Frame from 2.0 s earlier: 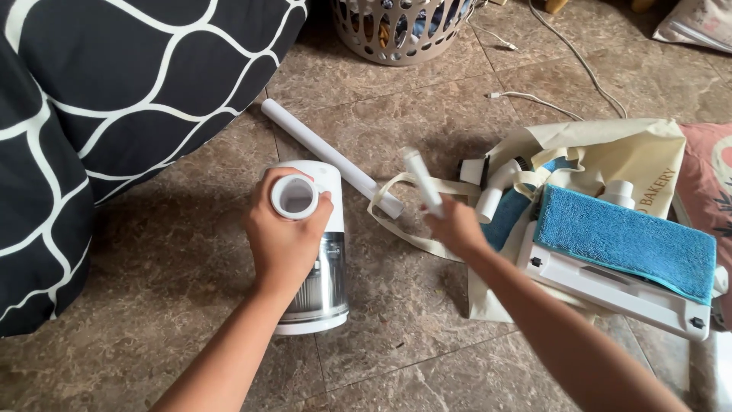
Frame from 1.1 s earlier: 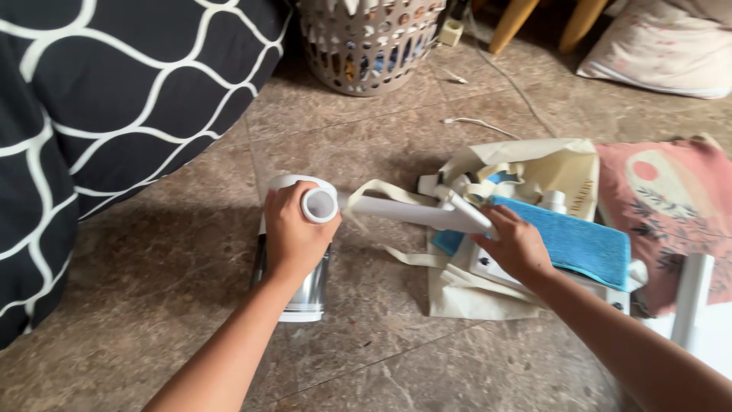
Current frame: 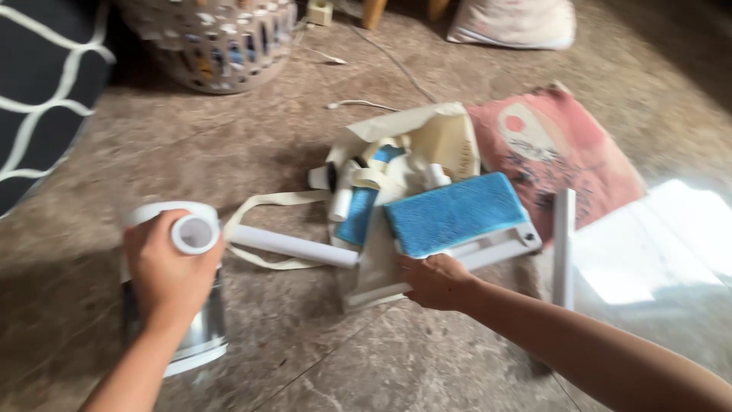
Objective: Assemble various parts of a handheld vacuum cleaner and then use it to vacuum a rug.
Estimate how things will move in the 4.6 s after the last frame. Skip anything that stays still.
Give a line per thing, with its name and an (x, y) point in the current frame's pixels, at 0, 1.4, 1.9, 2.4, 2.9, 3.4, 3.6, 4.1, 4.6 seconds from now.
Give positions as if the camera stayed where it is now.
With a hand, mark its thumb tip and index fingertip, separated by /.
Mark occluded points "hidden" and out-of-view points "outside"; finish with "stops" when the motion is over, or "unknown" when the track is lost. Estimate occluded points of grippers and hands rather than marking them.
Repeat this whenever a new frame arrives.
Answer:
white handheld vacuum body: (177, 286) (194, 283) (159, 284) (137, 276) (138, 273) (138, 267) (145, 267) (156, 260) (156, 260)
white extension tube: (565, 250) (555, 224) (383, 246) (382, 310) stops
white crevice nozzle: hidden (541, 176) (348, 252) (281, 263) stops
small white brush nozzle with black bristles: (343, 192) (343, 192) (343, 192) (343, 192) (343, 192) (357, 174) (344, 169) (300, 213) (312, 216)
white floor head with clear tank: (467, 232) (487, 186) stops
blue mop pad: (455, 214) (475, 167) stops
blue mop pad: (364, 204) (364, 204) (364, 204) (380, 178) (372, 170) (305, 178) stops
left hand: (224, 235)/(198, 223) (239, 236)/(214, 225) (244, 242)/(225, 227) (234, 244)/(227, 229) (242, 249)/(237, 232) (248, 256)/(243, 230) (257, 254)/(247, 220) (307, 240)/(300, 183) (316, 245)/(307, 191)
right hand: (410, 295)/(413, 276) (531, 221)/(540, 210) (364, 236)/(369, 219) (411, 195)/(401, 193) (449, 189)/(440, 190) (371, 190)/(367, 184) (349, 196)/(348, 191) (336, 234)/(318, 228) (339, 226)/(323, 217)

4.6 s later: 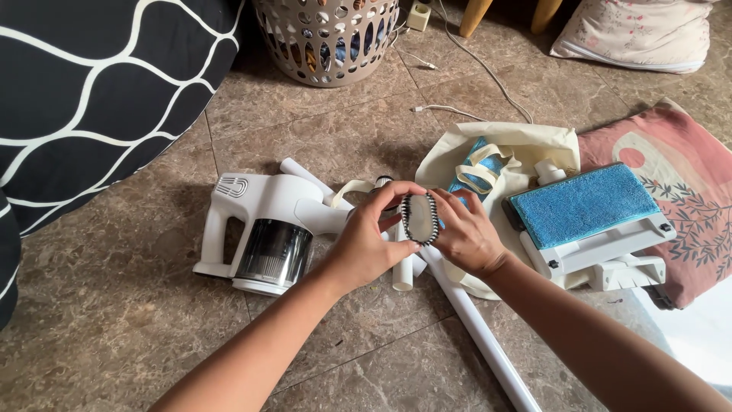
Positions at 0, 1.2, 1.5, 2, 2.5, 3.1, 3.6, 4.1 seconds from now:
white handheld vacuum body: (269, 222) (269, 222) (269, 222) (251, 212) (245, 203) (249, 203) (244, 200) (211, 200)
white extension tube: (480, 332) (494, 319) (515, 260) (457, 248) (450, 244) (444, 244) (442, 239) (402, 221)
white crevice nozzle: (403, 268) (418, 253) (407, 251) (407, 251) (407, 251) (407, 251) (407, 251) (433, 228)
small white brush nozzle with black bristles: (421, 219) (481, 211) stops
left hand: (419, 247)/(423, 194) (425, 277)/(424, 287) (399, 272)/(392, 264) (324, 235)/(339, 209) (321, 226)/(338, 205) (326, 232)/(338, 205) (326, 230)/(334, 201) (302, 225)/(305, 181)
right hand: (431, 235)/(419, 223) (456, 232)/(465, 232) (453, 202)/(449, 189) (368, 245)/(367, 214) (360, 239)/(360, 208) (401, 265)/(405, 224) (426, 258)/(424, 243) (437, 288)/(394, 277)

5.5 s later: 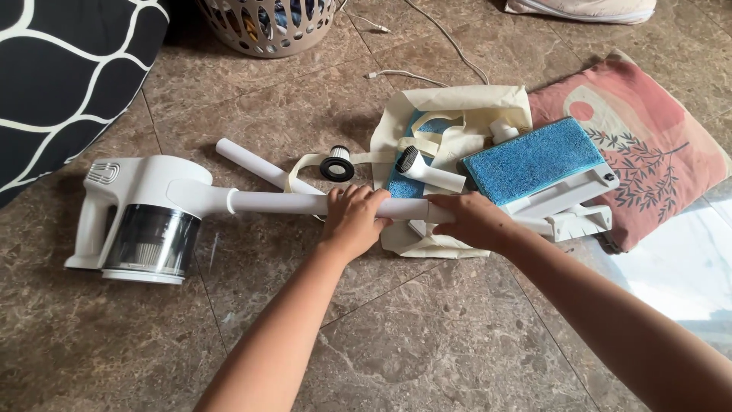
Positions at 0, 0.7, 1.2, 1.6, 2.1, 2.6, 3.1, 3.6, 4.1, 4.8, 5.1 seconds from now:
white handheld vacuum body: (149, 208) (149, 208) (149, 208) (149, 208) (156, 187) (141, 195) (165, 181) (164, 169) (174, 173) (191, 170) (170, 189)
white extension tube: (332, 205) (329, 206) (329, 209) (331, 204) (332, 214) (329, 203) (330, 197) (327, 192) (322, 190) (333, 193) (334, 199)
white crevice nozzle: (503, 220) (503, 222) (504, 204) (535, 194) (489, 242) stops
white floor head with clear tank: (544, 181) (544, 181) (544, 181) (544, 181) (544, 181) (556, 173) (583, 169) (660, 142) (490, 138) (504, 136) (504, 136)
blue mop pad: (534, 160) (534, 160) (534, 160) (534, 160) (534, 160) (549, 152) (570, 148) outside (484, 121) (495, 118) (495, 118)
white T-shaped nozzle with black tip: (578, 223) (578, 223) (578, 223) (578, 223) (578, 223) (578, 223) (578, 223) (578, 223) (578, 223) (596, 240) (555, 186)
left hand: (390, 222)/(387, 197) (389, 225)/(387, 201) (389, 229)/(386, 204) (392, 225)/(387, 202) (388, 245)/(386, 220) (385, 225)/(382, 201) (387, 223)/(384, 199) (384, 220)/(381, 197) (376, 219)/(373, 197) (382, 222)/(382, 194) (435, 213)/(430, 183)
right hand: (435, 232)/(425, 199) (434, 234)/(425, 204) (474, 194)/(480, 165) (581, 167)/(577, 155) (461, 205)/(471, 185) (501, 217)/(535, 177) (542, 212)/(568, 158) (691, 165)/(711, 157) (494, 179)/(491, 150) (586, 225)/(595, 226) (560, 160)/(544, 171)

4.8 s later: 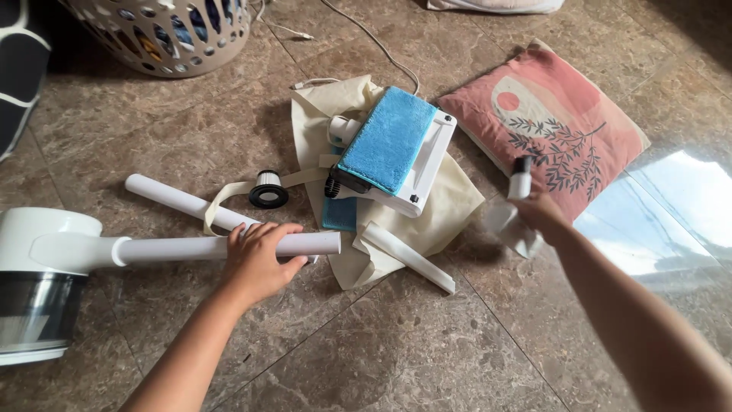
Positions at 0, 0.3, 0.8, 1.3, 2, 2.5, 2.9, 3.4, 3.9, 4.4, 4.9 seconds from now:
white handheld vacuum body: (37, 272) (20, 298) stops
white extension tube: (232, 246) (221, 263) stops
white floor head with clear tank: (403, 153) (403, 153) (403, 153) (403, 153) (403, 153) (403, 153) (403, 153) (403, 153) (381, 156) (373, 187) (386, 178)
blue mop pad: (389, 140) (389, 140) (389, 140) (389, 140) (389, 140) (389, 140) (389, 140) (389, 140) (361, 136) (364, 142) (466, 84)
white T-shaped nozzle with black tip: (516, 217) (458, 183) (326, 206) (300, 215) (269, 192) (274, 205) (276, 209) (244, 210) (226, 203) (238, 205) (238, 205)
left hand: (302, 258)/(296, 229) (344, 241)/(334, 211) (325, 237)/(315, 204) (300, 220)/(272, 188) (293, 185)/(269, 161) (285, 185)/(264, 158) (273, 178)/(263, 172) (247, 196)/(231, 208) (224, 192)/(198, 199) (355, 213)/(300, 155) (357, 216)/(309, 154)
right hand: (505, 205)/(514, 203) (460, 155)/(450, 167) (368, 144)/(358, 161) (388, 142)/(369, 144) (375, 109)/(358, 122) (382, 135)/(393, 164) (379, 166)/(381, 188) (399, 181)/(403, 165) (379, 172)/(384, 176) (389, 154)/(382, 164) (533, 84)/(505, 74)

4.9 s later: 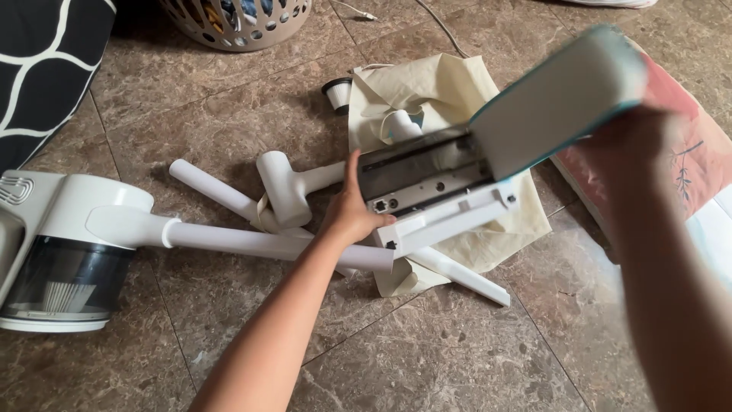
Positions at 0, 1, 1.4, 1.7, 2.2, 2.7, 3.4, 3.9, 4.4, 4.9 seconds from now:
white floor head with clear tank: (435, 189) (410, 186) (402, 192) (398, 187) (428, 175) (436, 172) (434, 175) (436, 178) (437, 179) (434, 207)
blue mop pad: (555, 103) (546, 182) (544, 223) stops
left hand: (393, 222)/(354, 147) (368, 210)/(327, 148) (329, 219)/(323, 202) (324, 236)/(320, 221) (339, 192)/(320, 152) (381, 178)/(366, 141) (376, 164)/(369, 166) (362, 158)/(361, 161) (367, 158)/(350, 146) (399, 242)/(383, 222)
right hand: (623, 112)/(590, 94) (591, 159)/(575, 163) (445, 220)/(434, 226) (425, 201)/(421, 210) (458, 187)/(472, 172) (466, 185)/(482, 159) (458, 186)/(477, 153) (462, 185)/(479, 162) (473, 177)/(484, 150) (453, 160)/(449, 137)

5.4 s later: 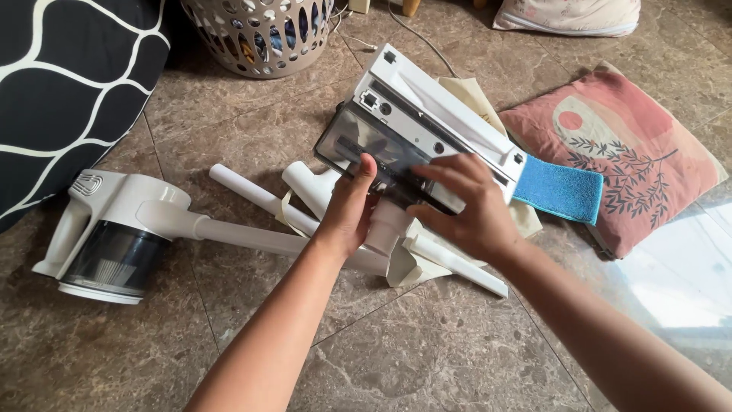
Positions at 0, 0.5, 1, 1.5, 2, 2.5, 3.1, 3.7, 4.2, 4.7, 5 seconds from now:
white handheld vacuum body: (118, 224) (118, 224) (118, 224) (118, 224) (118, 224) (123, 233) (115, 220) (106, 219) (132, 210) (115, 198) (118, 201)
white extension tube: (293, 245) (293, 245) (293, 245) (293, 245) (303, 242) (304, 241) (296, 232) (305, 231) (326, 221) (295, 208) (294, 206)
small white brush nozzle with black bristles: hidden hidden hidden hidden (396, 200) (396, 200) (392, 182) (375, 181) stops
white floor head with clear tank: (421, 140) (406, 146) (395, 154) (391, 144) (524, 129) (520, 199) (498, 162) stops
white T-shaped nozzle with black tip: (311, 188) (311, 188) (311, 188) (311, 188) (311, 188) (311, 188) (311, 188) (313, 161) (396, 98) (472, 202) (464, 202)
left hand: (366, 160)/(390, 160) (358, 159)/(384, 158) (366, 163)/(380, 172) (334, 143)/(366, 150) (380, 281)/(381, 246) (361, 263)/(365, 247) (350, 253)/(357, 238) (365, 256)/(370, 225) (343, 200)/(345, 185) (378, 234)/(382, 211) (382, 227)/(383, 205)
right hand: (420, 200)/(420, 163) (408, 177)/(410, 174) (403, 172)/(404, 176) (520, 152)/(496, 151) (597, 123)/(579, 115) (577, 193)/(570, 201) (405, 202)/(407, 173) (353, 190)/(360, 161) (435, 148)/(437, 122) (506, 224)/(484, 210) (485, 230)/(469, 214)

